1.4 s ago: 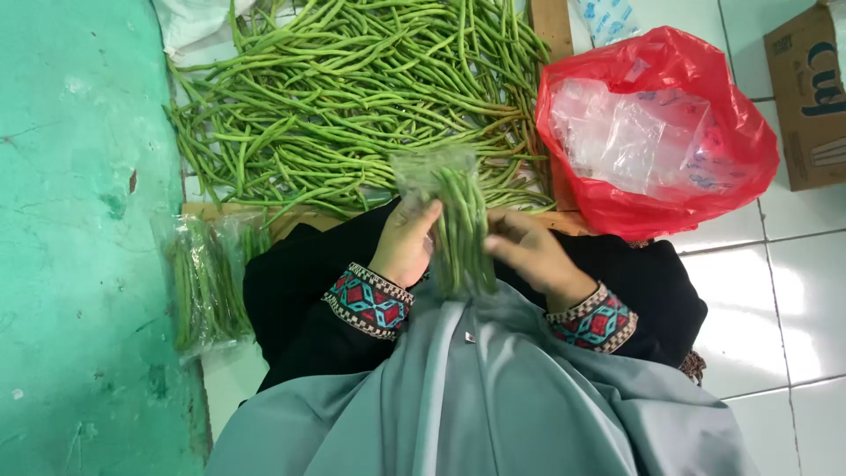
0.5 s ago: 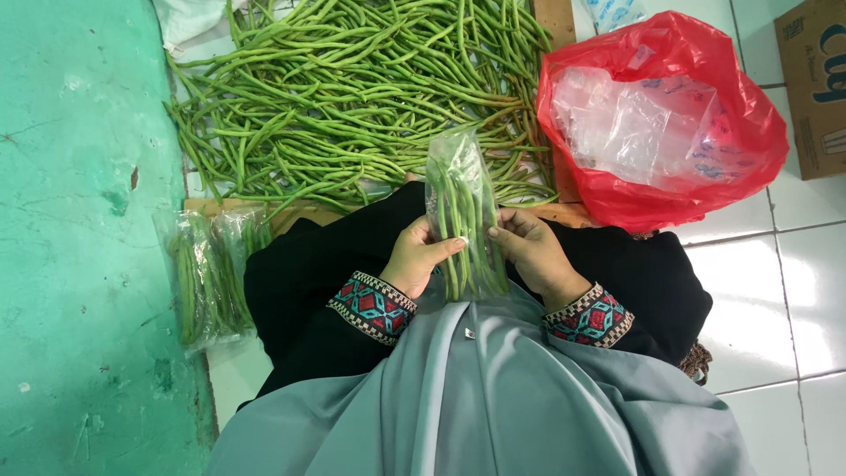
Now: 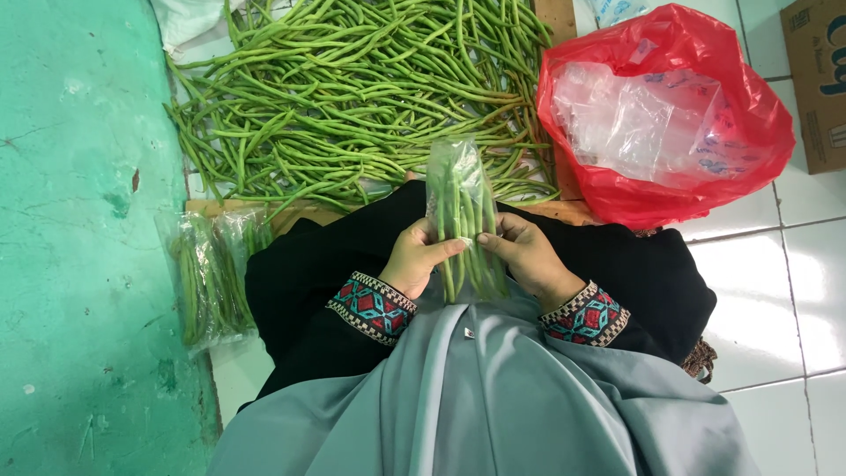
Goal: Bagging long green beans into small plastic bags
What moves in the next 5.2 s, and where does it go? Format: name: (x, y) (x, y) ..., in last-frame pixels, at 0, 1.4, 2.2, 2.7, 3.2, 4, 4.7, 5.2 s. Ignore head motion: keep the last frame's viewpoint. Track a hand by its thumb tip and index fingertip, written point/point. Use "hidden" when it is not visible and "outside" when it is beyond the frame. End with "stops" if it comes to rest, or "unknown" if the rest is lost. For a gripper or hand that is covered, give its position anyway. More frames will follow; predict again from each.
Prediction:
clear bag filled with green beans: (464, 225) (477, 230) (459, 238) (449, 200) (239, 222) (221, 295) stops
left hand: (471, 241)/(460, 227) (467, 219)/(472, 210) (443, 260)/(438, 228) (395, 229)/(382, 215) (195, 288)/(176, 285) (226, 358)/(221, 366) (226, 355)/(181, 369) (243, 310)/(227, 298)
right hand: (474, 236)/(477, 233) (504, 223)/(506, 220) (477, 233)/(478, 229) (505, 161)/(511, 167) (269, 153)/(268, 147) (244, 248)/(234, 241) (329, 231)/(324, 228) (415, 256)/(408, 249)

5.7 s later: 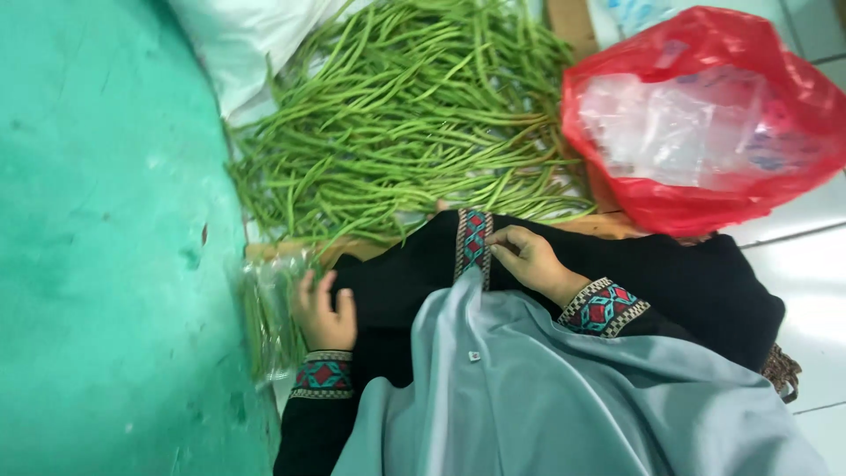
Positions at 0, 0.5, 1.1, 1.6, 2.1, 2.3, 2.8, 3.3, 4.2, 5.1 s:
small clear plastic bag: hidden hidden (655, 160) (610, 201) (509, 216) (533, 221) (531, 272) (521, 245) (534, 246) (507, 248)
left hand: (345, 291)/(333, 274) (549, 239)/(560, 213) (573, 244)/(579, 226) (518, 210)/(523, 200) (484, 206)/(499, 195) (520, 241)/(542, 225) (480, 287)/(482, 275) (429, 254)/(431, 257) (474, 272)/(471, 274) (455, 265)/(451, 273)
right hand: (491, 248)/(488, 240) (630, 178)/(634, 161) (662, 167)/(691, 155) (633, 193)/(638, 184) (555, 285)/(552, 279) (593, 263)/(615, 216) (588, 268)/(586, 261) (606, 220)/(619, 221) (619, 207)/(625, 214) (579, 238)/(578, 247)

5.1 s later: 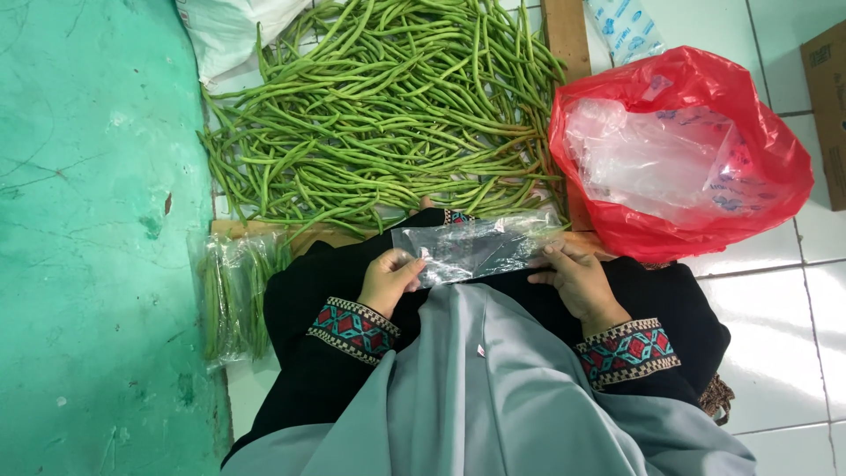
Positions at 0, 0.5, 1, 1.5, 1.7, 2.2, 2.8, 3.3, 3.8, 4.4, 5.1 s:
small clear plastic bag: (476, 249) (465, 237) (415, 242) (389, 236) (399, 242) (431, 239) (433, 229) (412, 213) (389, 193) (403, 223) (423, 228)
left hand: (422, 260)/(417, 267) (391, 239)/(393, 242) (350, 219)/(332, 204) (465, 278)/(469, 237) (450, 279)/(459, 249) (440, 277)/(456, 278) (427, 255)/(432, 261) (421, 236)/(427, 228) (364, 219)/(381, 200) (380, 240)/(395, 223) (403, 235)/(419, 219)
right hand: (546, 246)/(544, 256) (538, 248)/(535, 251) (473, 269)/(475, 269) (448, 306)/(458, 309) (442, 307)/(445, 305) (458, 291)/(451, 269) (451, 284)/(453, 257) (469, 234)/(471, 209) (486, 165)/(478, 153) (505, 208)/(513, 204) (599, 235)/(597, 218)

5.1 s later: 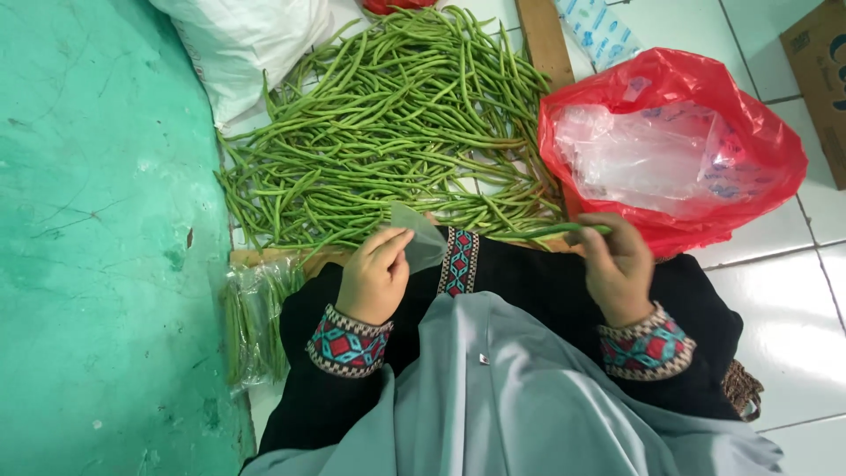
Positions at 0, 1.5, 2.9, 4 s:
small clear plastic bag: (418, 238) (440, 248) (397, 226) (388, 235)
long green bean: (558, 230) (454, 284) (401, 243) (394, 242)
left hand: (400, 247)/(413, 230) (439, 250)/(455, 238) (373, 230)/(389, 218) (355, 239)/(368, 223)
right hand: (586, 229)/(582, 213) (451, 269)/(455, 252) (524, 243)/(531, 236) (521, 217)/(518, 218)

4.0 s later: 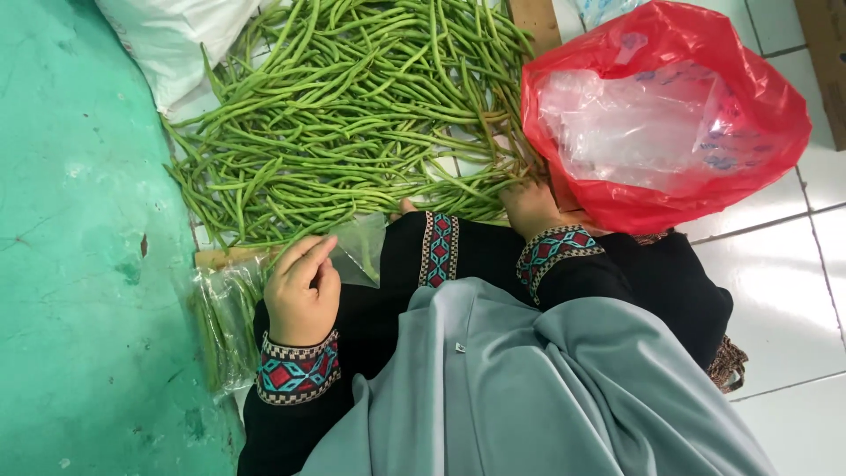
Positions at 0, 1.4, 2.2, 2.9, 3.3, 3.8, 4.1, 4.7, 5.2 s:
small clear plastic bag: (360, 249) (413, 261) (407, 254) (375, 233) (369, 240) (372, 274) (379, 266) (383, 250) (394, 238)
long green bean: hidden (415, 278) (415, 262) (390, 243) (386, 245) (387, 281) (391, 273) (390, 256) hidden
long green bean: hidden hidden hidden hidden hidden hidden hidden (505, 135) (560, 174)
left hand: (322, 255)/(334, 238) (390, 255)/(405, 237) (377, 255)/(392, 235) (364, 243)/(379, 221) (361, 247)/(372, 227) (360, 283)/(371, 263) (366, 272)/(377, 252) (362, 254)/(373, 232) (367, 236)/(382, 214)
right hand: (508, 199)/(504, 200) (454, 270)/(451, 252) (484, 253)/(483, 252) (483, 158)/(484, 160) (492, 162)/(491, 168) (490, 175)/(494, 170) (490, 178)/(493, 174) (493, 170)/(496, 169) (627, 167)/(640, 173)

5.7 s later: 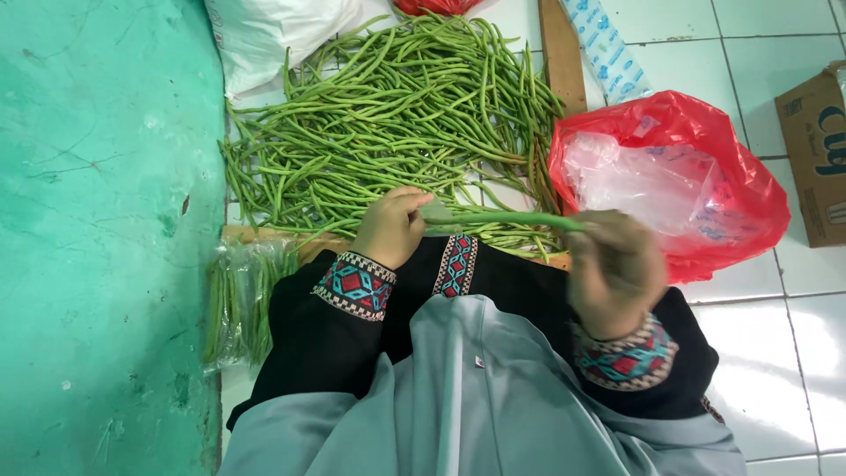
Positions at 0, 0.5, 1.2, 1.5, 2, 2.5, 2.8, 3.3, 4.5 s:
small clear plastic bag: (434, 216) (425, 233) (419, 206) (392, 207) (388, 217) (366, 230) (366, 239) (365, 259) (429, 254)
long green bean: (509, 218) (424, 233) hidden hidden hidden hidden hidden hidden hidden
long green bean: hidden hidden hidden hidden hidden hidden hidden (422, 192) (446, 272)
left hand: (415, 215)/(433, 198) (401, 221)/(423, 200) (396, 211)/(411, 192) (362, 211)/(372, 191) (366, 228)/(376, 204) (339, 241)/(347, 216) (347, 246)/(356, 222) (347, 258)/(358, 233) (407, 259)/(429, 238)
right hand: (573, 233)/(588, 236) (494, 247)/(493, 241) (494, 165)/(496, 160) (487, 181)/(494, 157) (457, 210)/(464, 199) (431, 203)/(433, 193) (439, 204)/(438, 200) (430, 199)/(436, 199) (454, 274)/(451, 252)

